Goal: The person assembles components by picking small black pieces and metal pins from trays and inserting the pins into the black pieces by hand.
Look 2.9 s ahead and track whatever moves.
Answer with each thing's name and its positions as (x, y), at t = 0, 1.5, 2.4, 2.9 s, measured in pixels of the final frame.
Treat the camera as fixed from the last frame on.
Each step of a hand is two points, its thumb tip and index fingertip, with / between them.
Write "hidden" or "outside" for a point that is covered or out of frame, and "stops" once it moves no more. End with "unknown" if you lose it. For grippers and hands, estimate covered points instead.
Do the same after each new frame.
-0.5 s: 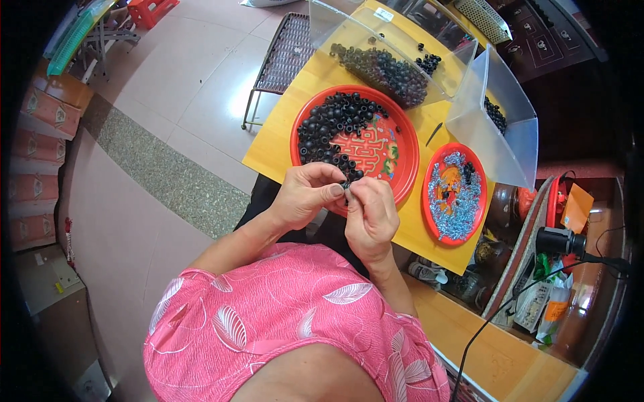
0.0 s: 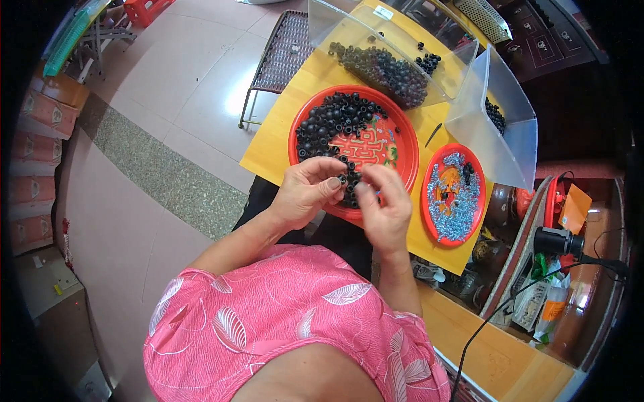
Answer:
small black plastic piece: (343, 181) (348, 178) (350, 192) hidden
left hand: (336, 179)/(344, 168) (341, 179)/(350, 169) (349, 199)/(352, 189) (355, 217)/(356, 204)
right hand: (363, 184)/(367, 170) (373, 181)/(372, 173) (358, 194)/(358, 188) (356, 206)/(347, 203)

